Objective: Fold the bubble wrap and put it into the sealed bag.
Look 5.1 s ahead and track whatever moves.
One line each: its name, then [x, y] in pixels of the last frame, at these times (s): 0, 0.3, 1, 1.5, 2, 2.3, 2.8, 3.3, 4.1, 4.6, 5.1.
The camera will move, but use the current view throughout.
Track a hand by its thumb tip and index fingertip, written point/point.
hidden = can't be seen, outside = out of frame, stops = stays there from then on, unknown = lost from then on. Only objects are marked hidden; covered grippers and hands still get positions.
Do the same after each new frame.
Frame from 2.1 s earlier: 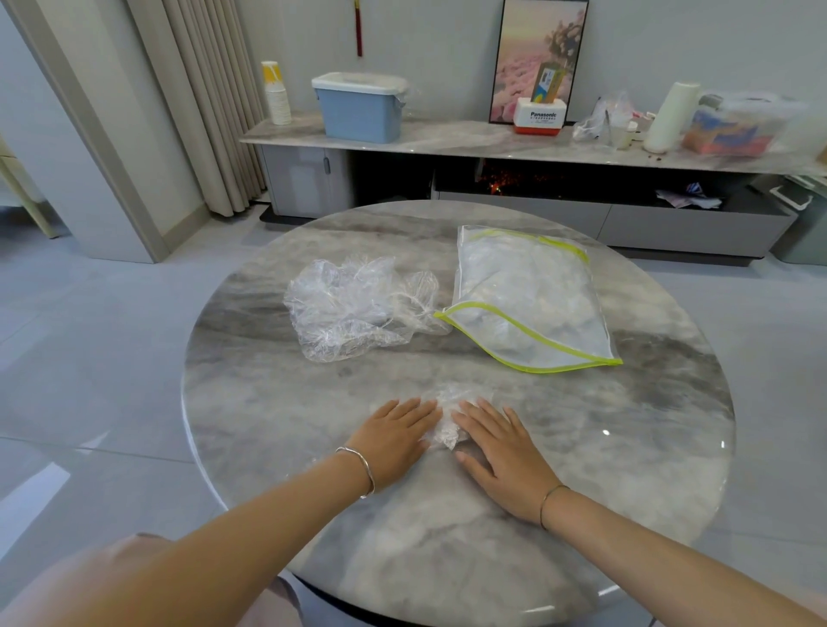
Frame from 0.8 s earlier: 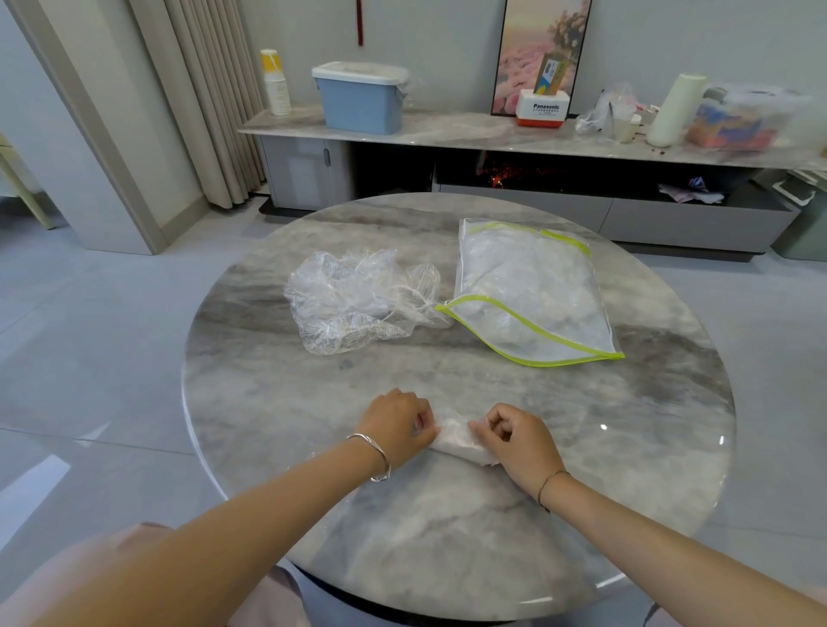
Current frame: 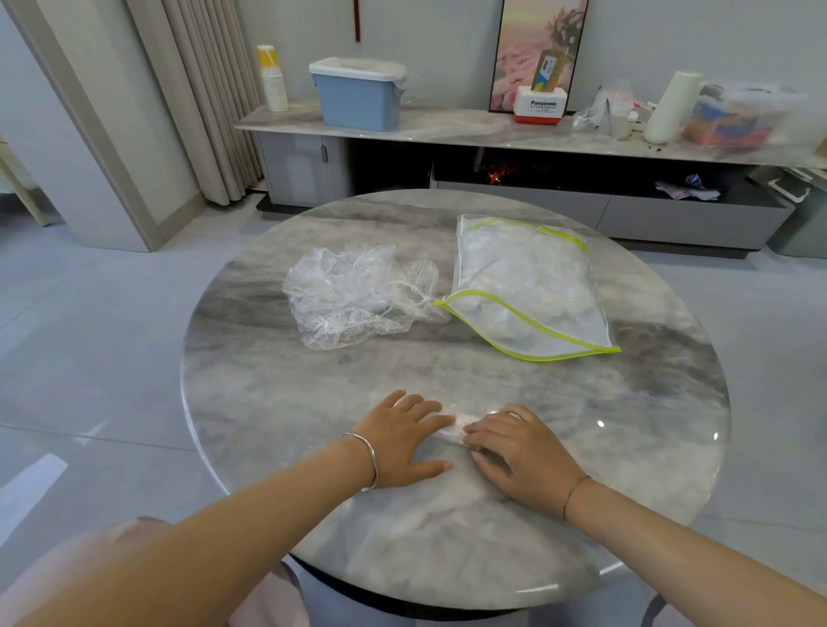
clear plastic wrap: [459, 428] [458, 430] [465, 421] [469, 429] [471, 389] [502, 344] hidden hidden hidden hidden hidden
clear plastic wrap: hidden hidden hidden hidden hidden hidden hidden hidden [435, 333] [430, 331] [457, 378]
left hand: [451, 461]/[452, 414] [452, 467]/[438, 440] [449, 449]/[457, 411] [456, 415]/[437, 433] [468, 371]/[461, 388] [446, 327]/[427, 309] [452, 281]/[458, 278] [443, 348]/[416, 294] [418, 427]/[409, 381] [410, 425]/[402, 384] [378, 407]/[438, 340]
right hand: [474, 446]/[467, 448] [490, 443]/[476, 423] [472, 431]/[476, 435] [474, 423]/[486, 410] [480, 390]/[486, 384] [497, 361]/[492, 336] [478, 305]/[481, 288] [488, 342]/[481, 314] [471, 423]/[453, 384] [420, 368]/[418, 343] [508, 417]/[494, 396]

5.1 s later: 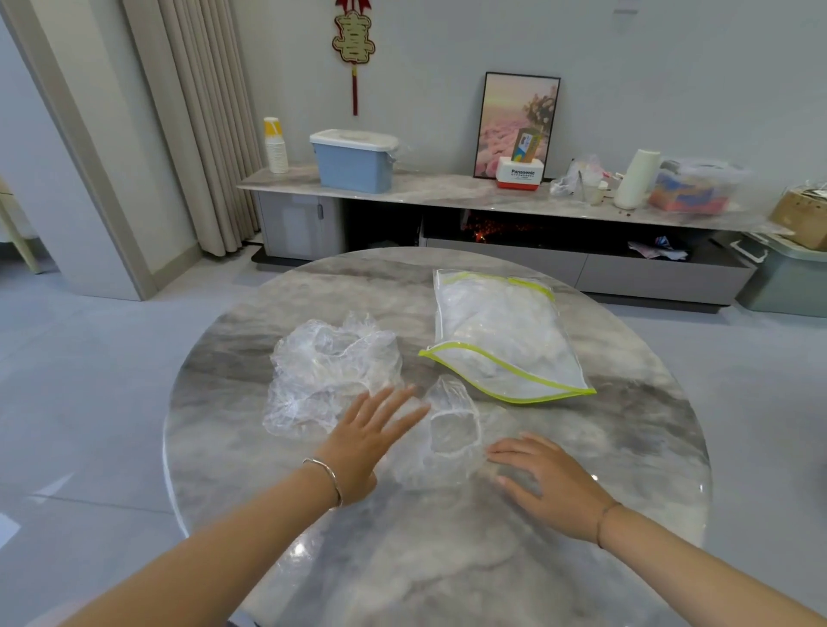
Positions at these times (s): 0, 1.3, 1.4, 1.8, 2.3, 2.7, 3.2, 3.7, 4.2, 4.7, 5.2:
clear plastic wrap: [442, 437] [463, 461] [461, 464] [487, 476] [461, 473] [443, 483] [451, 453] [449, 455] [454, 460] [451, 477] [449, 475]
left hand: [364, 466]/[424, 398] [417, 462]/[407, 479] [417, 452]/[397, 474] [469, 476]/[477, 451] [459, 469]/[448, 443] [398, 469]/[436, 427] [390, 475]/[428, 453] [415, 464]/[407, 476] [439, 479]/[458, 441] [435, 511]/[441, 473] [429, 468]/[418, 449]
right hand: [493, 478]/[479, 454] [515, 455]/[520, 479] [514, 458]/[515, 472] [509, 469]/[510, 458] [486, 467]/[473, 454] [460, 538]/[448, 475] [468, 474]/[463, 486] [487, 455]/[495, 444] [455, 507]/[445, 451] [453, 524]/[450, 492] [468, 473]/[480, 475]

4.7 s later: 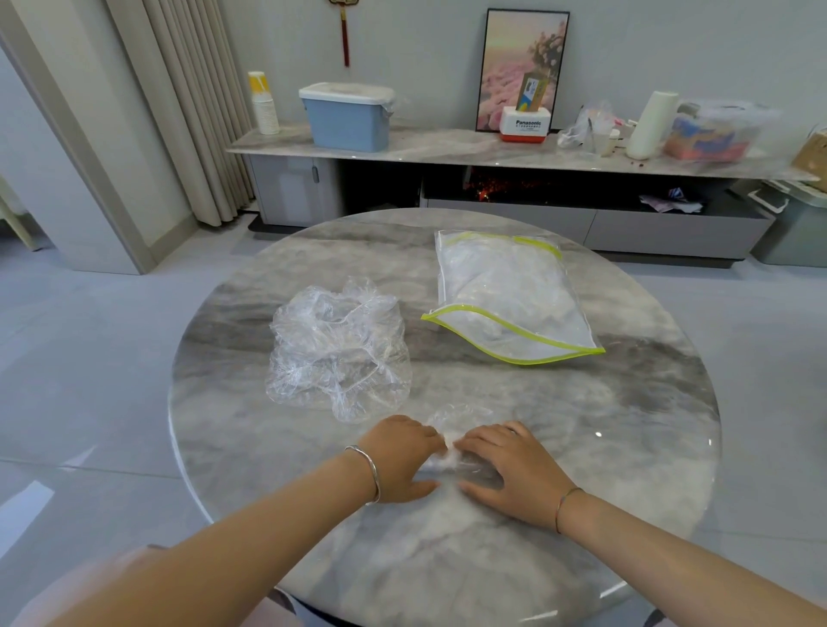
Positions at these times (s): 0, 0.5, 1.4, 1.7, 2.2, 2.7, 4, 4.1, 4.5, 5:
clear plastic wrap: [456, 440] [454, 438] [454, 442] [451, 443] [455, 444] [472, 375] hidden hidden hidden hidden
clear plastic wrap: hidden hidden hidden hidden hidden hidden [342, 373] [351, 379] [419, 416] [448, 415]
left hand: [442, 473]/[447, 436] [434, 431]/[423, 413] [437, 450]/[454, 435] [432, 464]/[452, 432] [447, 439]/[434, 429] [452, 368]/[440, 351] [412, 430]/[391, 378] [417, 444]/[398, 393] [450, 488]/[444, 437] [418, 455]/[407, 388]
right hand: [459, 484]/[456, 453] [473, 435]/[486, 437] [483, 460]/[462, 446] [460, 474]/[454, 450] [459, 440]/[472, 422] [484, 388]/[488, 377] [493, 388]/[486, 348] [494, 398]/[484, 359] [483, 487]/[460, 439] [487, 494]/[493, 477]

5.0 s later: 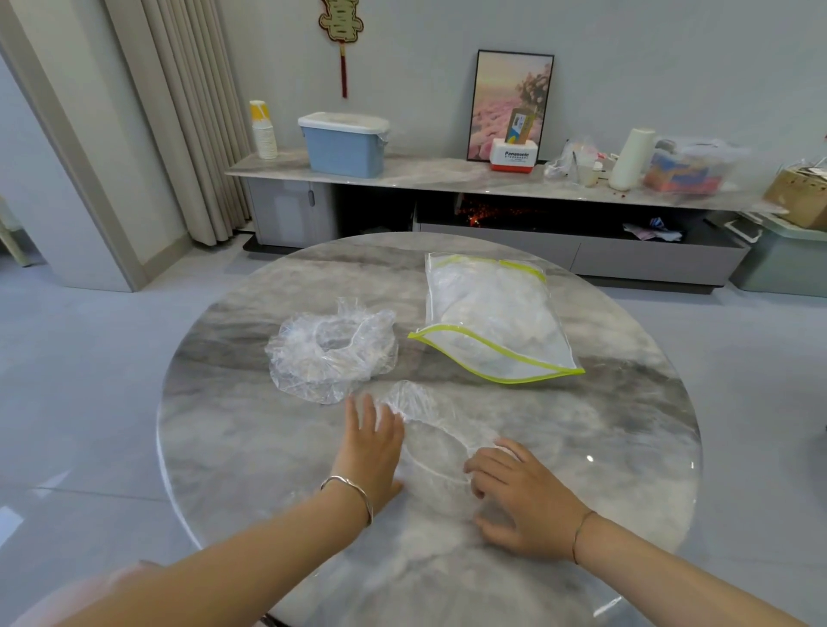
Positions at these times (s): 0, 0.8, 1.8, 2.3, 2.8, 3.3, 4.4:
clear plastic wrap: [437, 434] [453, 451] [450, 438] [447, 445] [456, 444] [448, 453] [447, 462]
left hand: [407, 475]/[397, 407] [425, 450]/[418, 463] [441, 457]/[446, 426] [404, 465]/[430, 432] [423, 445]/[412, 449] [441, 470]/[450, 433] [424, 451]/[417, 431]
right hand: [475, 515]/[481, 497] [472, 463]/[481, 461] [453, 480]/[443, 442] [463, 478]/[447, 471] [486, 432]/[490, 419] [468, 475]/[447, 434] [468, 457]/[479, 454]

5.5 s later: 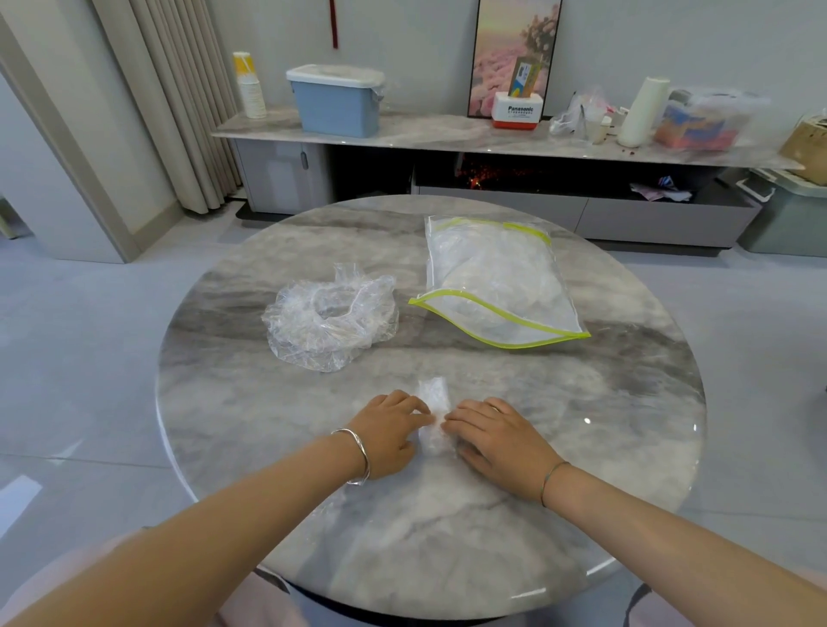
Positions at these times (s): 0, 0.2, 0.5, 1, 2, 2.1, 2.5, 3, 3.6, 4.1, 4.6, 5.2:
clear plastic wrap: [434, 414] [436, 415] [444, 420] [442, 429] hidden hidden hidden hidden hidden hidden hidden hidden
clear plastic wrap: [331, 317] [331, 317] [331, 317] [331, 317] [331, 317] [331, 317] [331, 317] [326, 311] [425, 393] [437, 408] [455, 408] [455, 420]
left hand: [414, 435]/[440, 411] [418, 442]/[438, 413] [439, 423]/[423, 420] [431, 414]/[430, 409] [427, 309]/[436, 317] [424, 311]/[432, 315] [427, 311]/[425, 317] [333, 332]/[337, 334] [436, 440]/[444, 449] [409, 474]/[427, 410] [399, 461]/[431, 400] [412, 410]/[401, 411]
right hand: [463, 438]/[448, 431] [456, 438]/[451, 437] [456, 420]/[459, 421] [452, 425]/[458, 419] [459, 316]/[452, 301] [453, 308]/[447, 296] [446, 308]/[439, 291] [472, 359]/[456, 335] [481, 432]/[449, 374] [510, 446]/[474, 413] [483, 440]/[464, 437] [496, 419]/[505, 402]

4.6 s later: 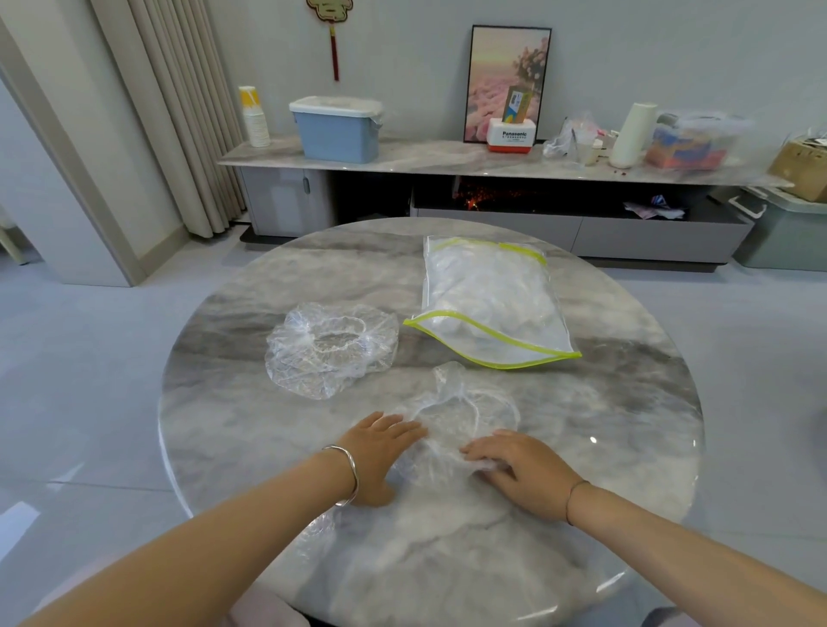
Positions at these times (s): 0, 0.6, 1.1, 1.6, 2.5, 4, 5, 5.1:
clear plastic wrap: [452, 427] [452, 439] [458, 443] [457, 446] [448, 435] [450, 449] stops
left hand: [397, 480]/[429, 419] [410, 429]/[399, 430] [449, 442]/[461, 409] [447, 461]/[457, 411] [393, 460]/[428, 421] [438, 479]/[452, 424] [431, 432]/[420, 429] [428, 440]/[415, 438]
right hand: [481, 459]/[461, 456] [493, 437]/[501, 420] [477, 439]/[466, 404] [476, 453]/[470, 407] [453, 495]/[436, 444] [462, 463]/[462, 410] [466, 442]/[484, 460] [464, 441]/[492, 458]

